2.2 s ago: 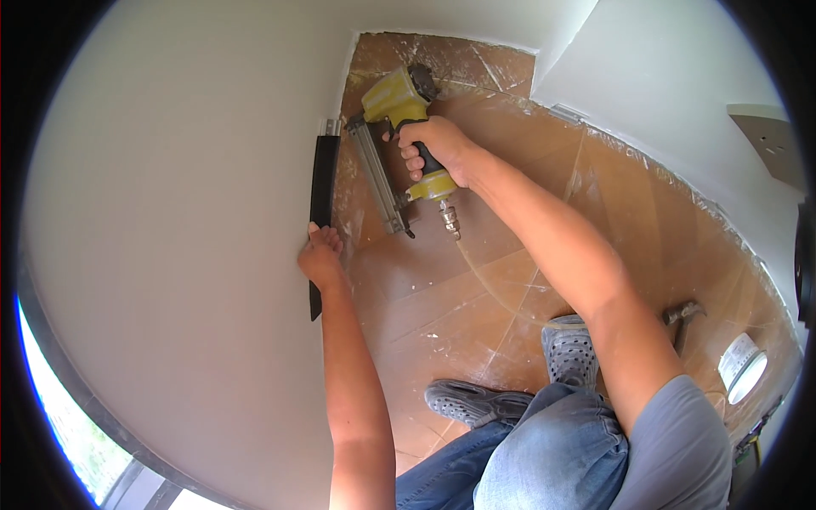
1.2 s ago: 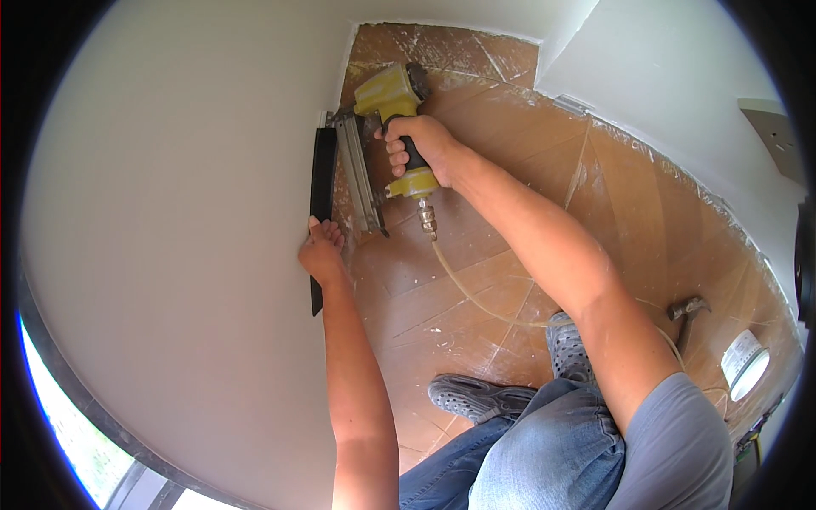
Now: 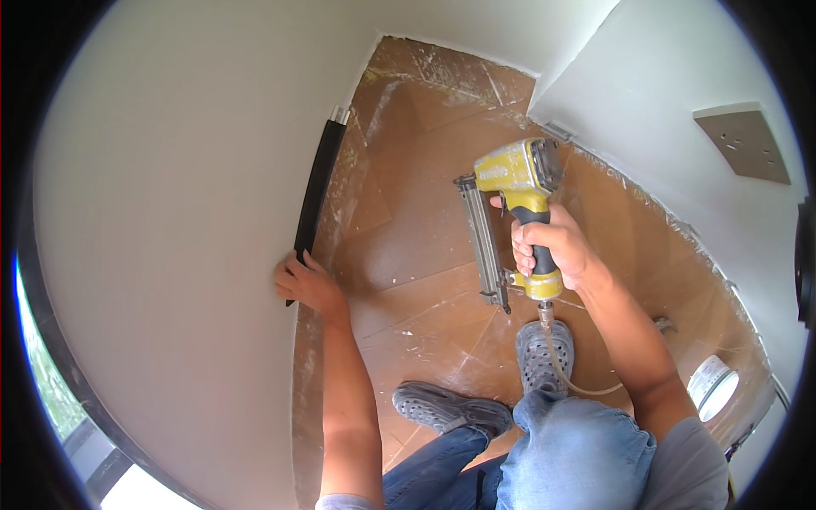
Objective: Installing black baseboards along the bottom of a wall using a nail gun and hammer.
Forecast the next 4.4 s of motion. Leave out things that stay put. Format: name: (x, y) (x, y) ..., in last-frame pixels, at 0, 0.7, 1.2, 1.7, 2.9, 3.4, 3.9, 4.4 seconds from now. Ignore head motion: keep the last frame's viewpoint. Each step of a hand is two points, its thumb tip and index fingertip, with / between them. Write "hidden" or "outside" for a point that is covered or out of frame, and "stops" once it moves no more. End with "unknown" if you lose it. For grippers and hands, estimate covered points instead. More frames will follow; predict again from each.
yellow pneumatic nail gun: (520, 210) (494, 224) (447, 224) (480, 255) (486, 250) stops
short black baseboard piece: (311, 209) (311, 251) (320, 257) stops
claw hammer with wooden handle: (663, 328) (663, 328) (663, 328) (663, 328) (663, 328) (663, 328) (630, 389) (389, 192)
left hand: (304, 255)/(294, 253) (307, 308)/(303, 300) (332, 248)/(327, 230) (344, 148)/(340, 131) (351, 165)/(346, 138) (346, 305)/(348, 283) (369, 331)/(361, 295) (380, 340)/(364, 297)
right hand: (523, 236)/(496, 206) (491, 251)/(489, 253) (467, 244)/(449, 194) (503, 282)/(488, 234) (487, 285)/(481, 236) (627, 372)/(642, 356) (617, 394)/(629, 382) (378, 168)/(379, 179)

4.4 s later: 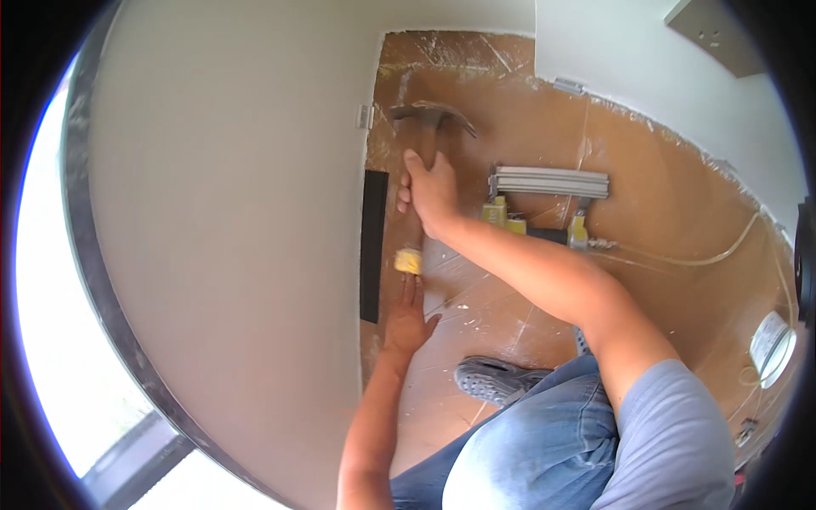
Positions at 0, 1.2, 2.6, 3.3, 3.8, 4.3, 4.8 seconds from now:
short black baseboard piece: (371, 246) (371, 246) (371, 246) (362, 250) (377, 361) (431, 463) (414, 438)
claw hammer with wooden handle: (421, 172) (379, 165) (461, 265) (533, 305) (526, 294) stops
left hand: (438, 317)/(418, 277) (434, 320)/(419, 280) (418, 304)/(413, 278) (383, 268)/(373, 262) (401, 383)/(398, 378) (448, 486)/(446, 487) (433, 456)/(427, 454)
right hand: (405, 152)/(410, 163) (374, 148)/(379, 158) (453, 277)/(464, 267) (551, 319)/(548, 299) (476, 276)/(485, 262) (386, 126)/(385, 96) (381, 123)/(382, 93)

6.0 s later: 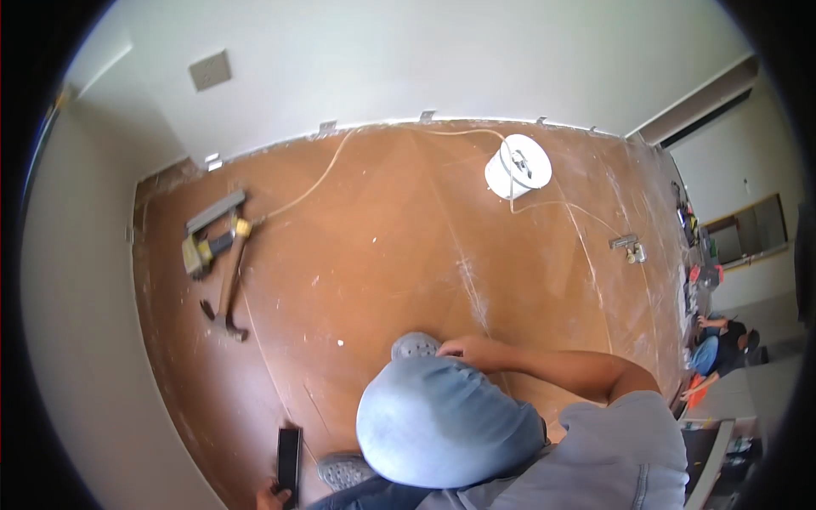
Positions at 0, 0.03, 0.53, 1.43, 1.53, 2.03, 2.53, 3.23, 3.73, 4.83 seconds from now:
short black baseboard piece: (288, 469) (287, 469) (270, 475) (286, 457) (294, 455) (308, 405) (293, 425) (295, 420) (305, 411) (267, 463)
claw hammer with wooden handle: (229, 284) (229, 284) (229, 284) (229, 284) (229, 284) (229, 284) (229, 284) (229, 284) (229, 284) (243, 298)
white plastic bucket of clips: (518, 166) (518, 166) (517, 172) (493, 275) stops
metal baseboard clip: hidden hidden hidden hidden (502, 256) (347, 306) (306, 371) (299, 393) (306, 396) (237, 411)
left hand: (286, 493)/(283, 486) (288, 494)/(285, 488) (292, 486)/(286, 477) (287, 454)/(287, 451) (291, 449)/(292, 448) (318, 410)/(302, 411) (310, 413)/(302, 405) (307, 416)/(295, 405) (317, 416)/(312, 414) (277, 473)/(274, 475)
right hand: (449, 356)/(443, 350) (450, 346)/(446, 342) (518, 191)/(519, 189) (505, 256)/(501, 257) (509, 248)/(501, 248) (353, 302)/(344, 286) (312, 361)/(295, 359) (304, 382)/(294, 384) (305, 408)/(302, 398) (238, 314)/(219, 305)

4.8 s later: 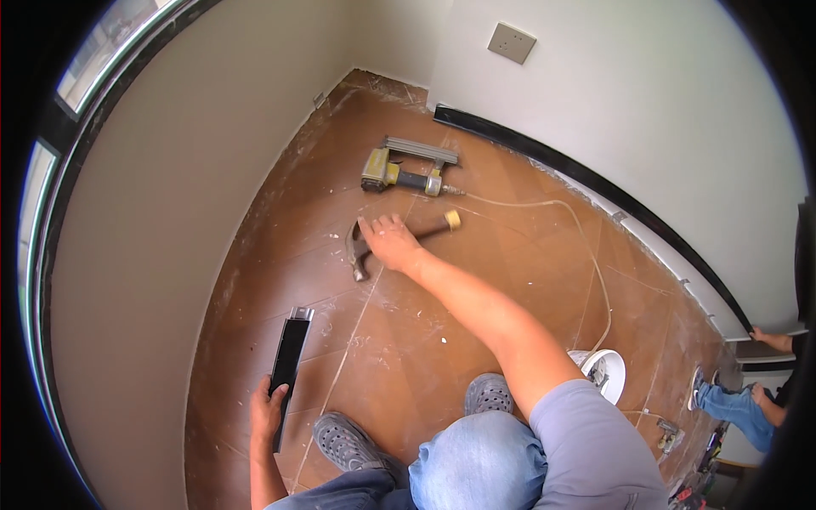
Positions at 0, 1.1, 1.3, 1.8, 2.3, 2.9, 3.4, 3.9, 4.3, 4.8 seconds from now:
yellow pneumatic nail gun: (403, 168) (403, 168) (403, 168) (407, 178) (400, 197) (399, 214) (399, 216) (390, 218) stops
short black baseboard piece: (284, 374) (266, 365) (258, 370) (225, 363) (215, 345) (212, 339) (212, 331) (207, 348) (202, 347) (206, 329)
claw hammer with wooden handle: (402, 237) (417, 311) (410, 317) stops
metal baseboard clip: (301, 314) (287, 320) (272, 327) (233, 321) (224, 307) (220, 305) (217, 303) (218, 297) (221, 293) (227, 273)
left hand: (285, 388)/(278, 387) (260, 381)/(256, 377) (255, 387)/(249, 385) (222, 383)/(220, 381) (207, 363)/(204, 358) (210, 358)/(201, 356) (207, 366)/(202, 358) (202, 365)/(200, 360) (199, 357)/(195, 353) (205, 338)/(202, 334)
right hand: (377, 243)/(366, 222) (402, 312)/(411, 301) (423, 238)/(428, 237) (411, 202)/(417, 170) (394, 228)/(410, 189) (389, 243)/(403, 210) (389, 244)/(397, 210) (395, 242)/(407, 205) stops

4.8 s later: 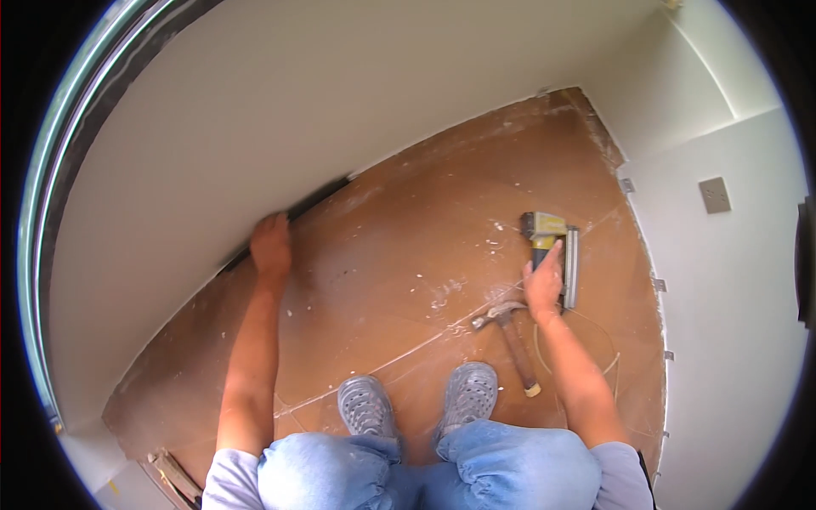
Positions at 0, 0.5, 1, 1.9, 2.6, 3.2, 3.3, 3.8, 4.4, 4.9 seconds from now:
yellow pneumatic nail gun: (549, 247) (549, 246) (552, 245) (407, 197) stops
short black baseboard piece: (289, 215) (309, 198) (308, 199) (314, 194) stops
metal baseboard clip: (352, 176) (388, 154) stops
left hand: (282, 224)/(281, 216) (319, 203)/(320, 191) (344, 173)/(348, 181) (336, 174)/(339, 183) stops
right hand: (530, 265)/(563, 243) (532, 264)/(563, 243) (535, 260)/(566, 240) (407, 229)/(405, 189) (411, 217)/(403, 190) (411, 216)/(404, 188) (411, 216)/(404, 188) (402, 223)/(402, 186) stops

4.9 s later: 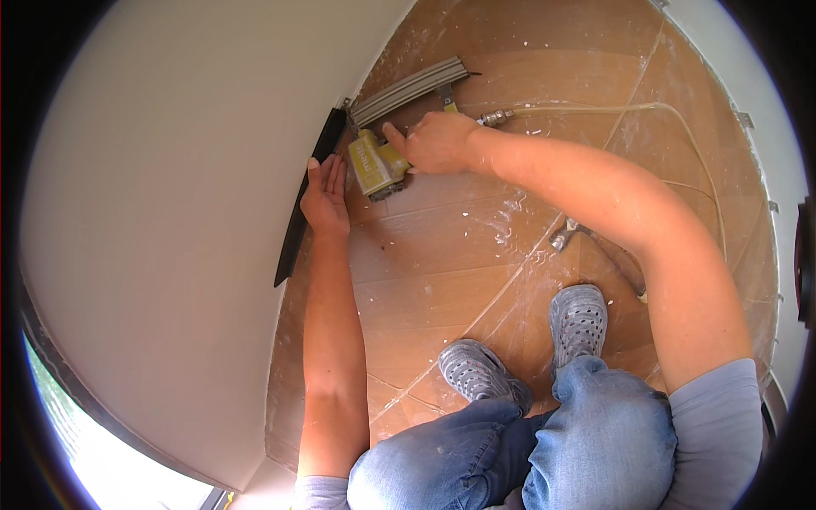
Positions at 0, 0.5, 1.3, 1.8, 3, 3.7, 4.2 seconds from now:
yellow pneumatic nail gun: (399, 135) (398, 135) (471, 102) (416, 125) (401, 129) stops
short black baseboard piece: (303, 195) (304, 194) (305, 192) (305, 192) (310, 216) stops
right hand: (416, 168)/(392, 124) (415, 168)/(392, 125) (459, 121)/(465, 119) (415, 122)/(408, 128) (399, 126)/(389, 133) stops

